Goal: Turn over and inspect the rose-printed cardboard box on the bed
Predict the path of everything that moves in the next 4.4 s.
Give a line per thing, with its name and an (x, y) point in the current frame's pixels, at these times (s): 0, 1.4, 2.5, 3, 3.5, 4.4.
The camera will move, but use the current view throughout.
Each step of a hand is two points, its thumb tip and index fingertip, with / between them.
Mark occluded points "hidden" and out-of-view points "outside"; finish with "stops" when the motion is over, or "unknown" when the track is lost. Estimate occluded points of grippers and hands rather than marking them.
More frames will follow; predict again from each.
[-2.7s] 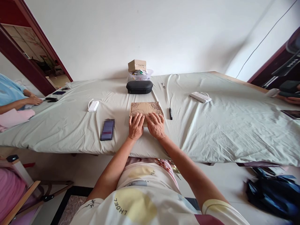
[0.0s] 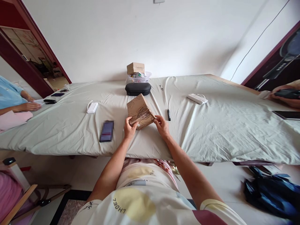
rose-printed cardboard box: (140, 112) (143, 111) (143, 111) (145, 111) (146, 112) (146, 116)
left hand: (136, 122)/(131, 117) (135, 120)/(133, 120) (146, 126)/(132, 115) unknown
right hand: (154, 120)/(154, 117) (144, 128)/(149, 114) (143, 128)/(146, 118) (143, 130)/(145, 119) (152, 122)/(153, 115) (161, 117)/(162, 114)

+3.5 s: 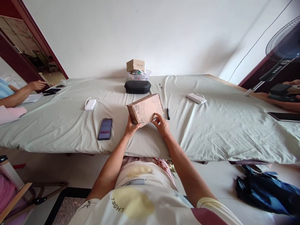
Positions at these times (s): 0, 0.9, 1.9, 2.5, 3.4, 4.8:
right hand: (151, 120)/(153, 114) (161, 115)/(162, 113) (147, 124)/(143, 119) unknown

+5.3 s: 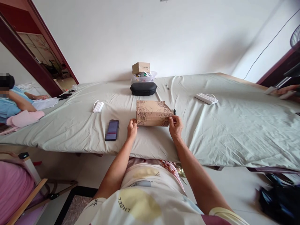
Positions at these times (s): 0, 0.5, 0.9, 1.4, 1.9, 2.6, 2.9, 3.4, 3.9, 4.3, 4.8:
rose-printed cardboard box: (153, 113) (153, 115) (152, 113) (152, 113) (149, 114) (148, 114) (148, 114) (148, 114) (148, 114) (148, 114) (147, 116)
left hand: (135, 119)/(136, 121) (139, 121)/(138, 122) (140, 123)/(137, 121) (142, 123)/(137, 121) (146, 125)/(131, 116) (144, 124)/(132, 116) (142, 124)/(132, 117) (140, 124)/(132, 117) (137, 125)/(132, 118) (136, 124)/(132, 118) (138, 125)/(130, 117)
right hand: (170, 116)/(169, 117) (169, 116)/(168, 117) (164, 119)/(167, 113) (158, 123)/(168, 111) (150, 124)/(166, 112) (154, 123)/(164, 113) (155, 124)/(164, 113) (156, 124)/(164, 113) (157, 123)/(162, 115) (158, 122)/(163, 115) (156, 124)/(157, 126)

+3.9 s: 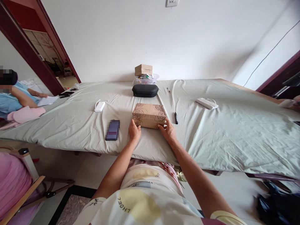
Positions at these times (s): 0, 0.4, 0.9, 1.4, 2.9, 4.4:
left hand: (138, 126)/(133, 119) (137, 125)/(133, 119) (138, 126)/(131, 118) (152, 129)/(150, 120) (141, 125)/(139, 117) (141, 127)/(140, 129)
right hand: (158, 125)/(163, 117) (159, 124)/(163, 117) (157, 126)/(158, 128) (154, 128)/(153, 120) (162, 123)/(162, 121) (155, 128)/(158, 129)

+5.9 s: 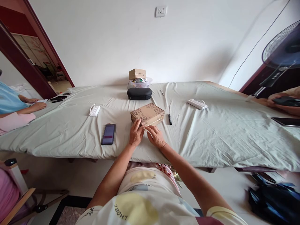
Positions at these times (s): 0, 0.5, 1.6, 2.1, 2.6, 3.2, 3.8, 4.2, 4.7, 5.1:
left hand: (145, 130)/(145, 125) (142, 127)/(143, 124) (135, 126)/(131, 118) (138, 128)/(132, 123) (138, 130)/(130, 122) (137, 130)/(131, 123) (137, 129)/(131, 123) (136, 129)/(131, 123) stops
right hand: (148, 132)/(143, 127) (146, 132)/(141, 126) (162, 123)/(162, 119) (157, 124)/(160, 120) (156, 129)/(160, 120) (157, 130)/(160, 121) (158, 130)/(159, 121) (159, 131)/(159, 122) (157, 122)/(157, 116) (157, 122)/(156, 117)

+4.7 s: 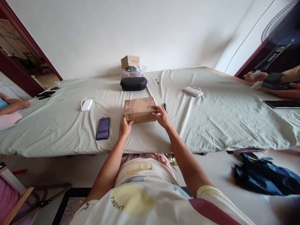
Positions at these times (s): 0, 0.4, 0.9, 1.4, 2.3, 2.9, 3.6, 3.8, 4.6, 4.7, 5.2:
black pen: (165, 108) (165, 108) (165, 108) (164, 110) (154, 121) (150, 122) (154, 124) (158, 122) (167, 115) (166, 116) (165, 115)
left hand: (131, 122)/(126, 116) (130, 122)/(126, 117) (130, 122)/(124, 116) (129, 122)/(123, 116) (130, 122)/(124, 115) (130, 122)/(124, 115) (130, 122)/(124, 115) (130, 122)/(124, 115) (126, 122)/(119, 112) (125, 122)/(116, 112) (123, 121)/(123, 118)
right hand: (152, 113)/(152, 107) (152, 112)/(152, 108) (154, 111)/(153, 105) (160, 116)/(160, 115) (155, 127)/(153, 124) (150, 129)/(148, 128) (153, 127)/(154, 128) (159, 124)/(160, 127) (164, 122)/(165, 116) (164, 123)/(166, 116) (162, 123)/(164, 118)

